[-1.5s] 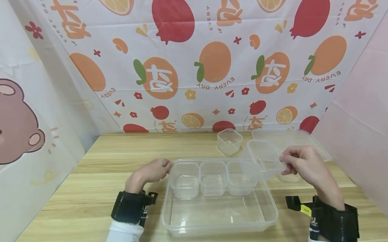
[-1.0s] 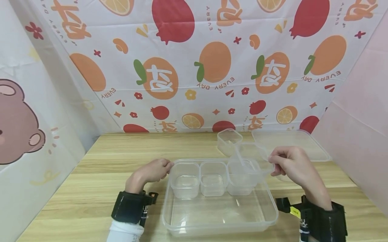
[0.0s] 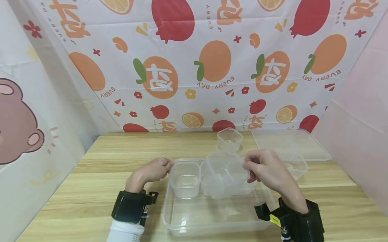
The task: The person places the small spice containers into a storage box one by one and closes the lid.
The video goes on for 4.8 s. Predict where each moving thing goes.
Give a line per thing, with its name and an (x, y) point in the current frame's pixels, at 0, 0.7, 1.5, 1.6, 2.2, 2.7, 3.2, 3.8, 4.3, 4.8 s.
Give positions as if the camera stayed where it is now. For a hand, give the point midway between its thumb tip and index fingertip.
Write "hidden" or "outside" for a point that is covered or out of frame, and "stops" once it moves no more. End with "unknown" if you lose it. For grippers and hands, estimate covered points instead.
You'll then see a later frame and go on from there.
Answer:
small clear plastic container: (226, 175) (213, 182) (202, 193) (202, 194) (199, 199) (195, 200) (192, 203) (190, 205) (187, 206) (185, 207)
right hand: (235, 167) (224, 176) (213, 184) (211, 185) (210, 190) (207, 194) (204, 199) (202, 199) (199, 202) (197, 205)

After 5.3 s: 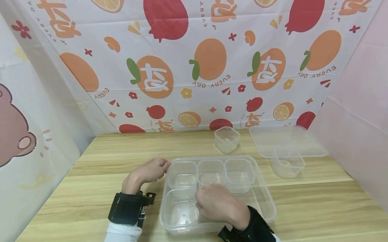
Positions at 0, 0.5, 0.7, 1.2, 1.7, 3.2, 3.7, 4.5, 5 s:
right hand: (192, 208) (192, 194) (197, 187) (210, 177) (221, 172) (245, 160) (254, 158) (262, 158) (274, 155)

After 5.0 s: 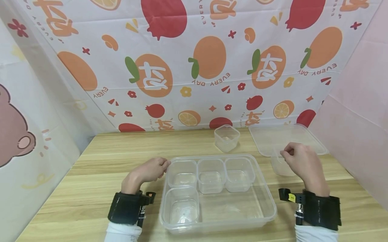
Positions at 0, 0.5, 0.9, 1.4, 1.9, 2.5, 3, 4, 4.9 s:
small clear plastic container: (281, 164) (281, 164) (281, 164) (281, 164) (284, 162) (285, 162) (285, 163) (283, 152) (280, 148)
right hand: (274, 154) (277, 157) (278, 160) (279, 165) (281, 168) (286, 168) (288, 169) (288, 161) (286, 156)

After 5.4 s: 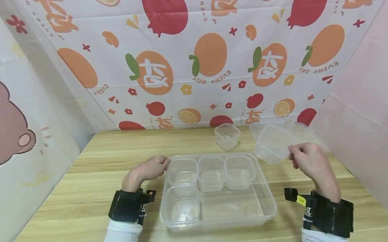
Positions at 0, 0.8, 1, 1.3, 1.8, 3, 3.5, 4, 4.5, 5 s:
small clear plastic container: (273, 145) (266, 146) (266, 146) (264, 147) (256, 153) (246, 164) (241, 168) (235, 173) (231, 180) (228, 186)
right hand: (281, 153) (276, 155) (275, 155) (274, 156) (266, 160) (253, 168) (248, 171) (243, 174) (239, 178) (235, 182)

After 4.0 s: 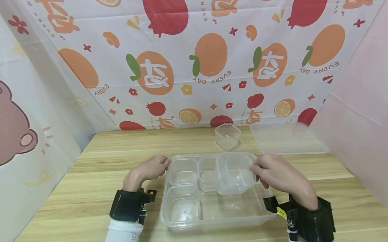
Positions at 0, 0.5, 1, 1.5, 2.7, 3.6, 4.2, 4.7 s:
small clear plastic container: (235, 173) (232, 180) (228, 186) (226, 189) (218, 196) (217, 199) (217, 201) (217, 202)
right hand: (243, 174) (239, 178) (235, 182) (233, 184) (223, 191) (223, 193) (223, 195) (223, 197)

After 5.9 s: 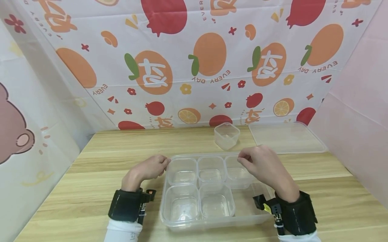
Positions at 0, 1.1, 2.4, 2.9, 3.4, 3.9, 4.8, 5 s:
right hand: (227, 161) (232, 143) (234, 130) (236, 132) (238, 132) (235, 133) (230, 135) (231, 137)

